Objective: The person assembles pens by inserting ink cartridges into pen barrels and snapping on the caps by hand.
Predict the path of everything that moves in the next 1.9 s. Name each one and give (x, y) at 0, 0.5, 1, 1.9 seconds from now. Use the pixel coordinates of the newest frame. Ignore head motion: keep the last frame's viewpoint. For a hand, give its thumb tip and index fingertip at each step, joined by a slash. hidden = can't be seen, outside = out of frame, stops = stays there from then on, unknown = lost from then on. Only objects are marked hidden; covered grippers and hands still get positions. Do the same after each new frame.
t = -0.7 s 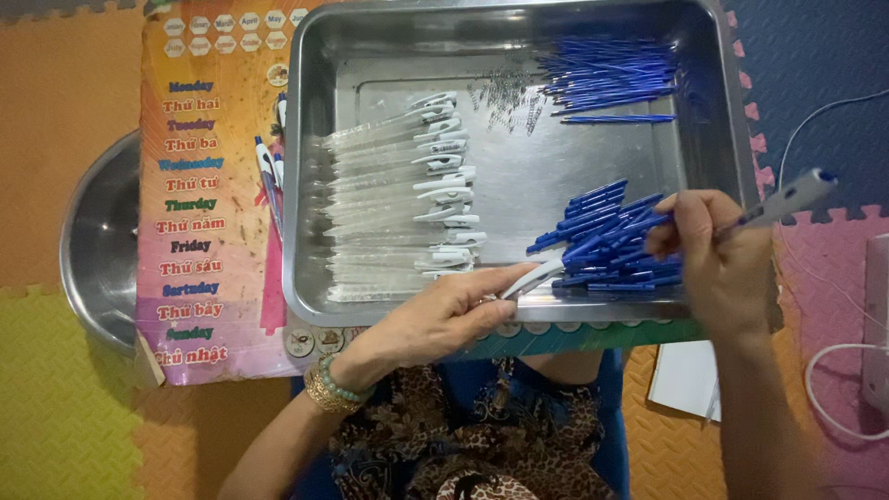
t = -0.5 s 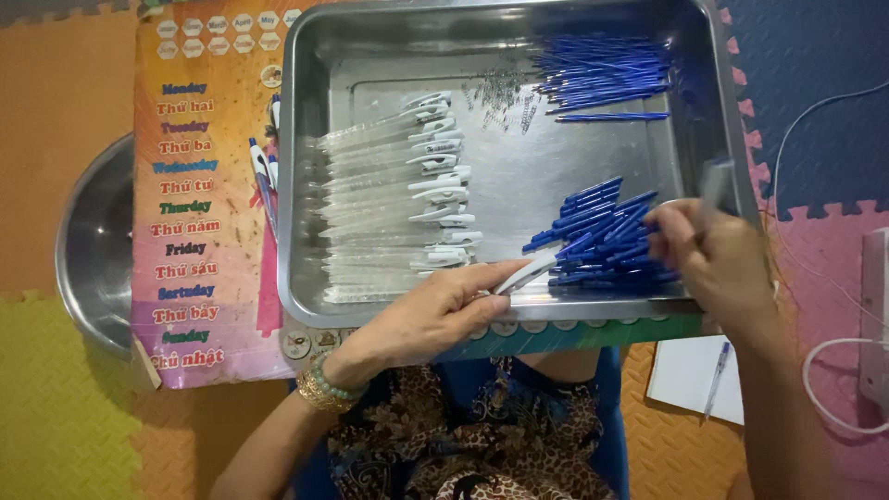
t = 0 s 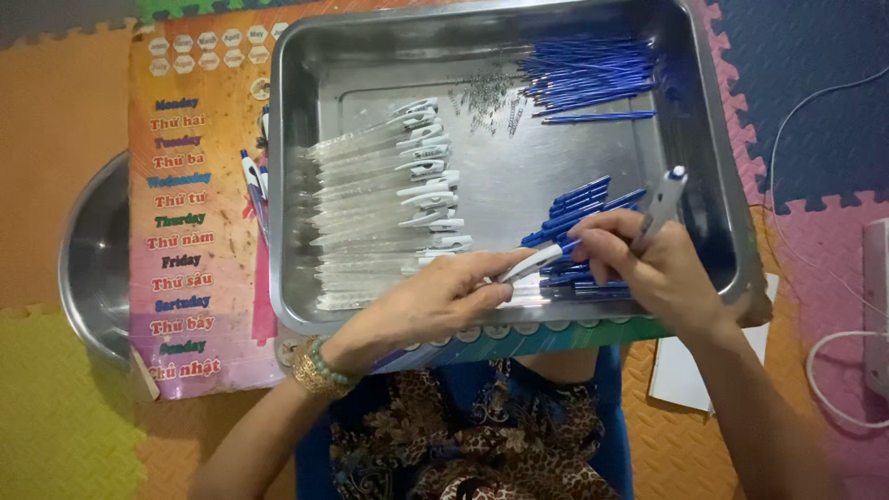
clear pen barrel with white clip: (508, 275) (490, 263) (467, 232) (502, 97)
assembled blue and white pen: (653, 222) (774, 142) (777, 141) (716, 29)
blue ink cartridge: (568, 247) (615, 202) (626, 193) (604, 103)
left hand: (509, 289)/(544, 251) (488, 277)/(524, 243) (492, 259)/(495, 235) (472, 95)/(479, 108)
right hand: (590, 232)/(571, 237) (680, 158)/(662, 189) (684, 153)/(664, 185) (673, 62)/(658, 81)

